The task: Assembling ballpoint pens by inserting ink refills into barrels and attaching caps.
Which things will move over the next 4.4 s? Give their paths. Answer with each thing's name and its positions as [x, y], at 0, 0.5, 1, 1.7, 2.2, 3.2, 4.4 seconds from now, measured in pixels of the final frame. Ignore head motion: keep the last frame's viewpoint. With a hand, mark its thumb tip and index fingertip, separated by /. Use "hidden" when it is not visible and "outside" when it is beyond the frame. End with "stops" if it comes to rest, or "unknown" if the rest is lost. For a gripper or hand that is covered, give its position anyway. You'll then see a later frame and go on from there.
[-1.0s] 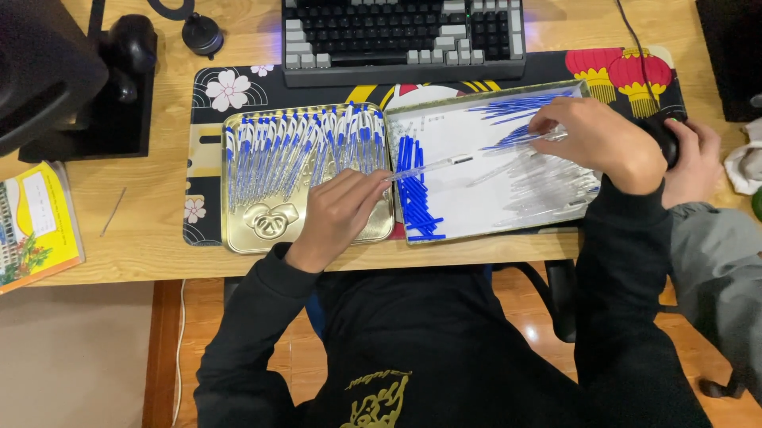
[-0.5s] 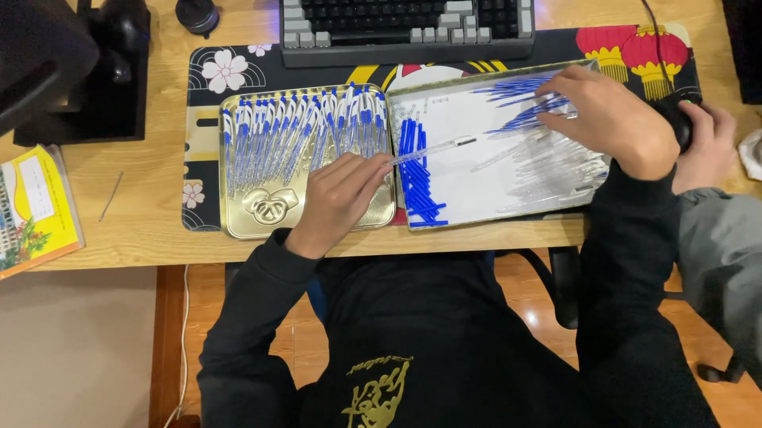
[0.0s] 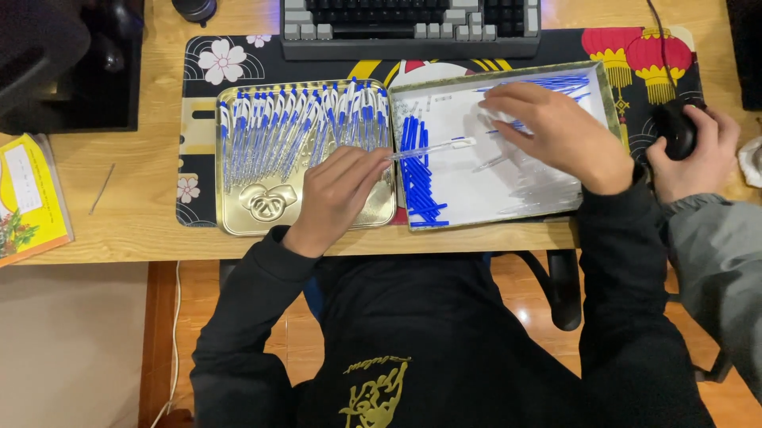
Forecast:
clear pen barrel with white clip: [424, 150] [419, 140] [415, 133] [410, 132] [410, 131] [423, 143] [415, 138]
blue ink refill: hidden hidden hidden [538, 119] [544, 106] [511, 134] [526, 130]
left hand: [390, 168]/[389, 152] [381, 160]/[389, 145] [373, 162]/[373, 141] [369, 159]/[375, 140] [368, 159]/[374, 140] [379, 165]/[383, 147] [372, 158]/[382, 145]
right hand: [496, 131]/[482, 103] [504, 128]/[502, 117] [522, 121]/[522, 116] [533, 120]/[533, 121] [527, 109]/[533, 100] [489, 144]/[484, 134] [506, 129]/[499, 130]

